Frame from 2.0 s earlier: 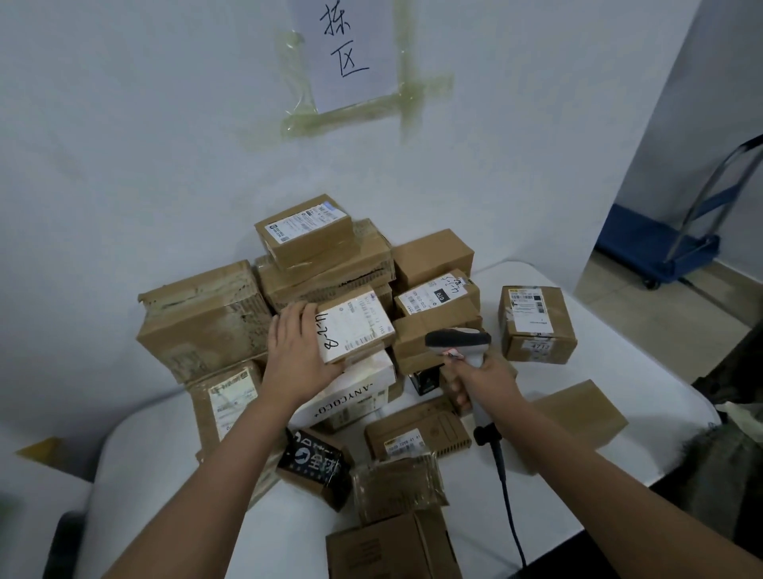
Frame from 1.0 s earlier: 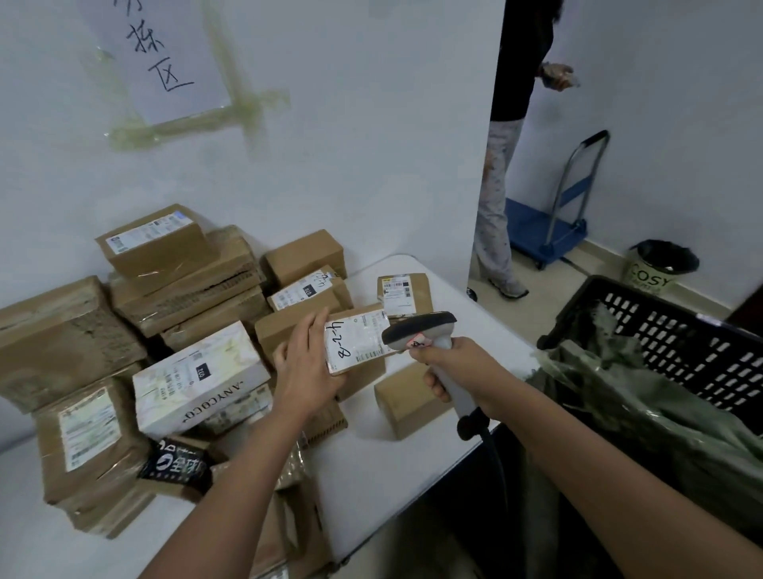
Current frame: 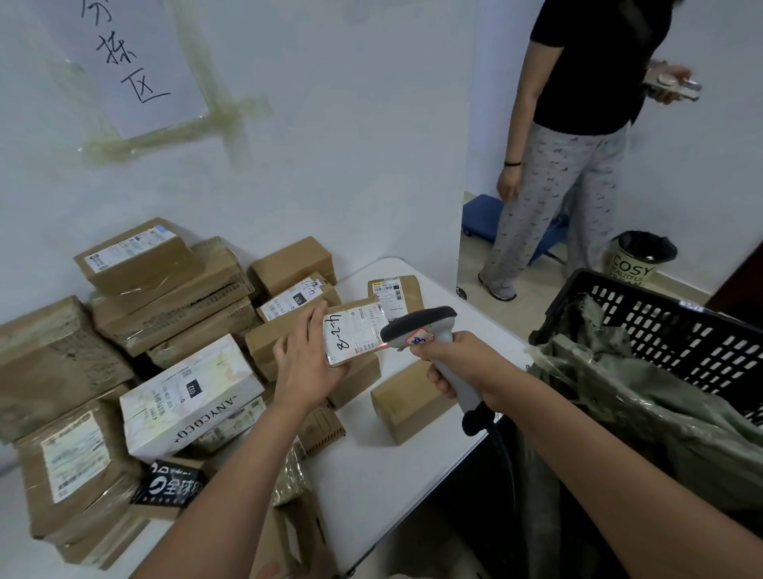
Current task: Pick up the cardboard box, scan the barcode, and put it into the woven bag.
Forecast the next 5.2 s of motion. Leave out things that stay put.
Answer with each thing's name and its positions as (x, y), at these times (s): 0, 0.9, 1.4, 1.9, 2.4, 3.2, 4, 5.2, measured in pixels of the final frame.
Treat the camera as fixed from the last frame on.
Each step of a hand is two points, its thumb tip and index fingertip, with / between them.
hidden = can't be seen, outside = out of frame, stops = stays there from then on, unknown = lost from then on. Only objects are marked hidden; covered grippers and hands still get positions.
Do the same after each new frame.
handheld barcode scanner: (429, 334) (528, 362) (720, 529) outside (727, 534) (372, 395) (380, 379) (419, 378)
small cardboard box marked 8-2-4: (354, 332) (418, 354) (581, 498) (628, 534) hidden hidden hidden hidden
tape-wrapped cardboard box marked 4-3-4: (288, 478) (288, 478) (288, 478) (288, 478) (288, 478) (269, 468) (279, 412) (360, 390)
left hand: (351, 360)/(321, 305) (417, 388)/(382, 324) (571, 474)/(551, 488) (617, 504)/(611, 537) (574, 489)/(571, 514) (309, 458)/(296, 411) (260, 397)/(233, 360) (342, 386)/(334, 368)
right hand: (412, 348)/(423, 363) (504, 369)/(509, 383) (688, 505)/(689, 530) (744, 550)/(751, 577) (696, 521)/(699, 546) (355, 405)/(360, 418) (363, 390)/(369, 410) (395, 380)/(411, 391)

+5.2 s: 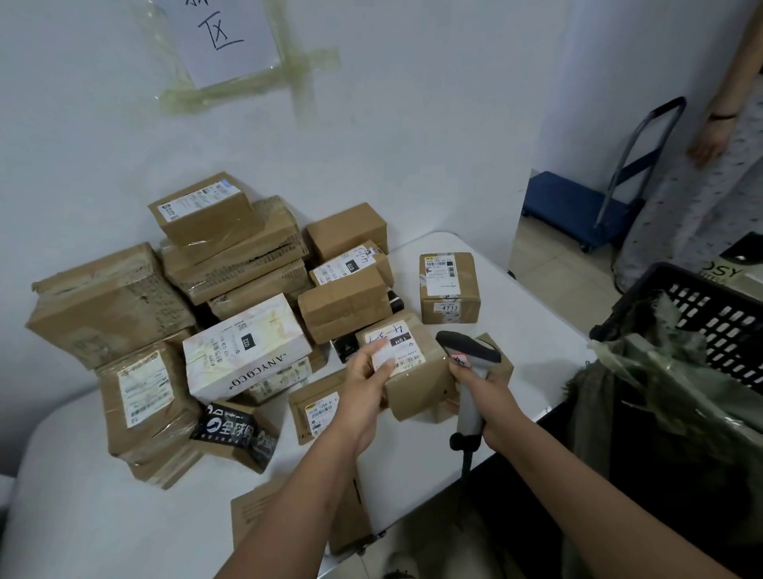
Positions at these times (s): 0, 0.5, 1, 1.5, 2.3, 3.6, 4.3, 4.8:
handheld barcode scanner: (472, 361) (472, 357) (455, 354) (448, 357) (477, 359) outside (525, 392) (557, 390)
tape-wrapped cardboard box marked 4-3-4: (408, 364) (404, 368) (368, 359) (367, 350) (380, 359) hidden hidden hidden
plain oblong cardboard box: (494, 364) (494, 364) (494, 364) (494, 364) (494, 364) (494, 364) (494, 364) (472, 377)
left hand: (394, 358)/(387, 340) (387, 359)/(371, 351) (362, 353)/(330, 338) (364, 346)/(330, 330) (375, 353)/(341, 338) (643, 523)/(621, 523) (442, 403)/(439, 383) (459, 399)/(447, 360)
right hand: (448, 360)/(462, 372) (444, 362)/(455, 362) (439, 368)/(449, 381) (433, 376)/(450, 387) (457, 372)/(466, 384) outside (501, 394)/(503, 409) (534, 387)/(533, 405)

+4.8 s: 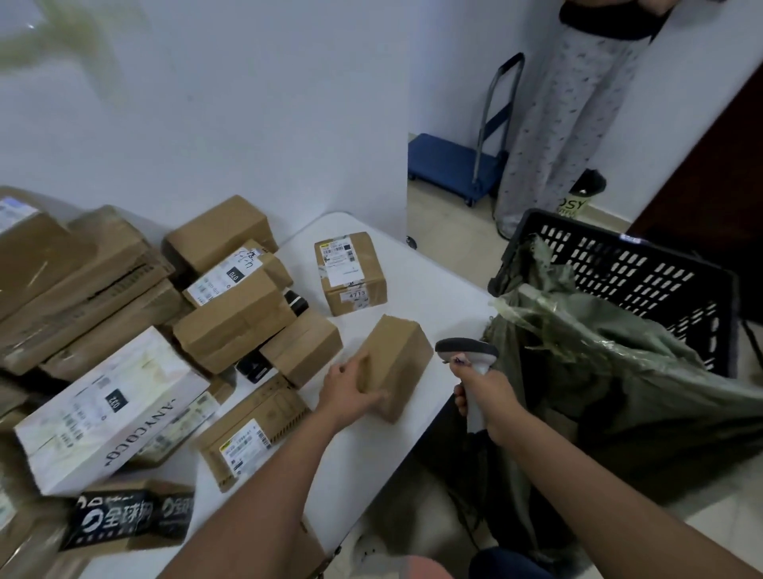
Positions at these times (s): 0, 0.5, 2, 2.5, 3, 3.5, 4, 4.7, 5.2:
handheld barcode scanner: (471, 358) (459, 365) (427, 358) (432, 367) (441, 363) (655, 430) (731, 465) (622, 413) (417, 359)
plain oblong cardboard box: (392, 365) (360, 374) (348, 365) (350, 358) (356, 359) (519, 468) (580, 439) hidden hidden
left hand: (384, 390)/(364, 353) (385, 403)/(347, 364) (362, 416)/(319, 374) (365, 411)/(322, 370) (372, 408)/(329, 366) (513, 451)/(513, 460) (600, 436)/(582, 456) (527, 446)/(530, 447) (366, 404)/(368, 406)
right hand: (451, 362)/(453, 379) (438, 370)/(442, 385) (410, 374)/(417, 388) (416, 384)/(425, 396) (423, 380)/(430, 392) (628, 420)/(632, 436) (703, 451)/(703, 470) (599, 414)/(603, 431) (400, 374)/(404, 382)

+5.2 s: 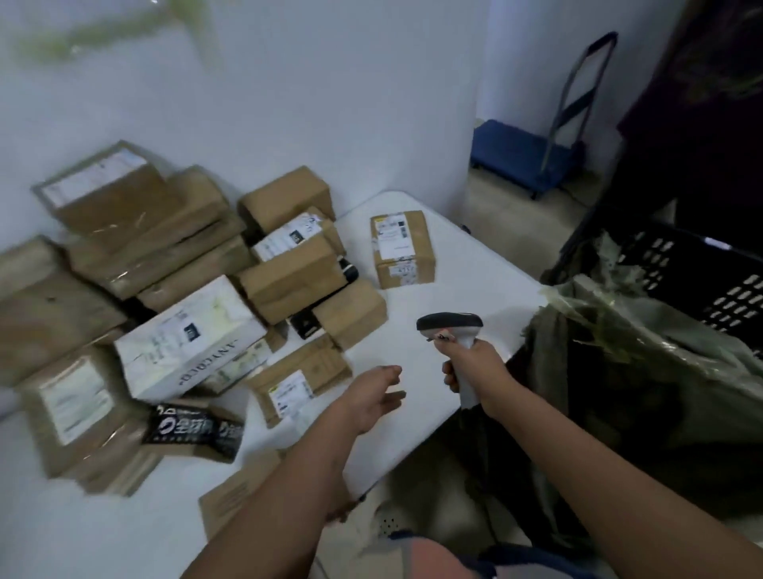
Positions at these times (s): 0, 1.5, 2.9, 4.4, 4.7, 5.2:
handheld barcode scanner: (455, 331) (423, 336) (404, 332) (746, 470) (713, 458) (686, 443)
cardboard box with red print and white label: (237, 495) (366, 372) (335, 345) (593, 446) (479, 426) hidden
left hand: (401, 369)/(402, 372) (333, 382)/(317, 350) (317, 340)/(294, 329) (629, 428)/(628, 451) (522, 411)/(521, 437) (542, 400)/(549, 438)
right hand: (436, 342)/(440, 351) (398, 343)/(402, 355) (391, 351)/(403, 360) (715, 463)/(712, 482) (687, 454)/(689, 473) (661, 442)/(664, 457)

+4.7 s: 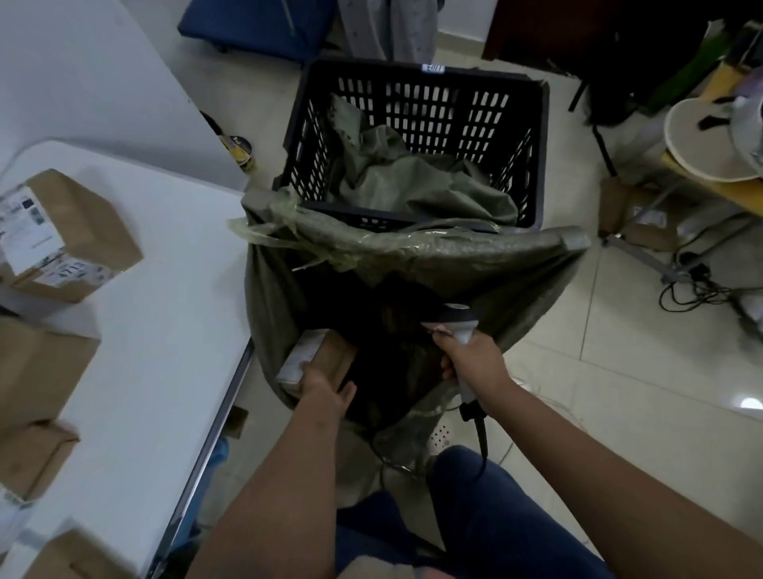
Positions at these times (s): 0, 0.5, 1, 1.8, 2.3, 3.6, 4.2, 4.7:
handheld barcode scanner: (454, 325) (431, 323) (280, 327) (15, 503) (78, 471) (93, 430) outside outside
flat cardboard box with blue-and-white label: (74, 558) (74, 558) (74, 558) outside (95, 554) (86, 464) (37, 421) (30, 422)
left hand: (308, 355)/(328, 373) (321, 334)/(350, 361) (213, 368)/(239, 385) outside outside/(16, 577) outside outside outside
right hand: (435, 333)/(441, 350) (412, 334)/(417, 347) (257, 346)/(271, 364) outside/(32, 533) (59, 503)/(92, 501) (65, 458)/(98, 455) outside/(28, 479) outside/(17, 497)

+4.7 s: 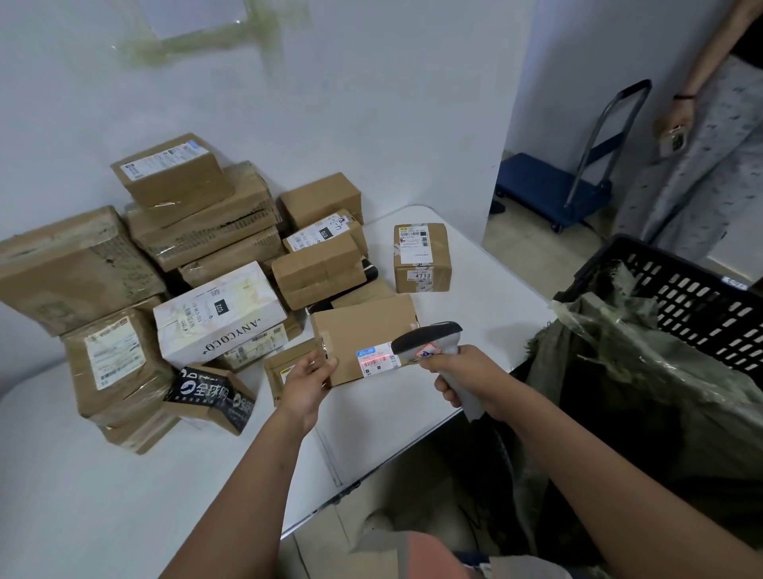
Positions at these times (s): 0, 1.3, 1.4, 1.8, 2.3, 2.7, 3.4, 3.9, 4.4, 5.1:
handheld barcode scanner: (435, 344) (733, 510) (750, 525) (757, 512) (723, 491) (643, 429) (406, 345) (393, 356) (395, 352) (420, 337)
flat cardboard box with blue-and-white label: (367, 339) (613, 496) (632, 518) (612, 456) (610, 462) hidden hidden hidden hidden hidden
flat cardboard box with striped edge: (288, 368) (288, 368) (288, 368) (288, 368) (288, 368) (288, 368) (315, 367) (339, 388) (334, 388) (365, 355)
left hand: (337, 362)/(331, 351) (568, 480)/(569, 481) (589, 504)/(590, 504) (608, 466)/(599, 479) (575, 441)/(571, 453) (542, 416)/(541, 424) (315, 372)/(311, 359) (320, 400)/(298, 364) (299, 387)/(304, 373) (341, 328)/(345, 326)
right hand: (421, 359)/(427, 369) (699, 495)/(695, 515) (715, 506)/(712, 530) (725, 502)/(728, 521) (697, 484)/(696, 500) (615, 428)/(615, 443) (389, 354)/(392, 365) (376, 365)/(380, 376) (378, 361)/(383, 374) (405, 352)/(413, 363)

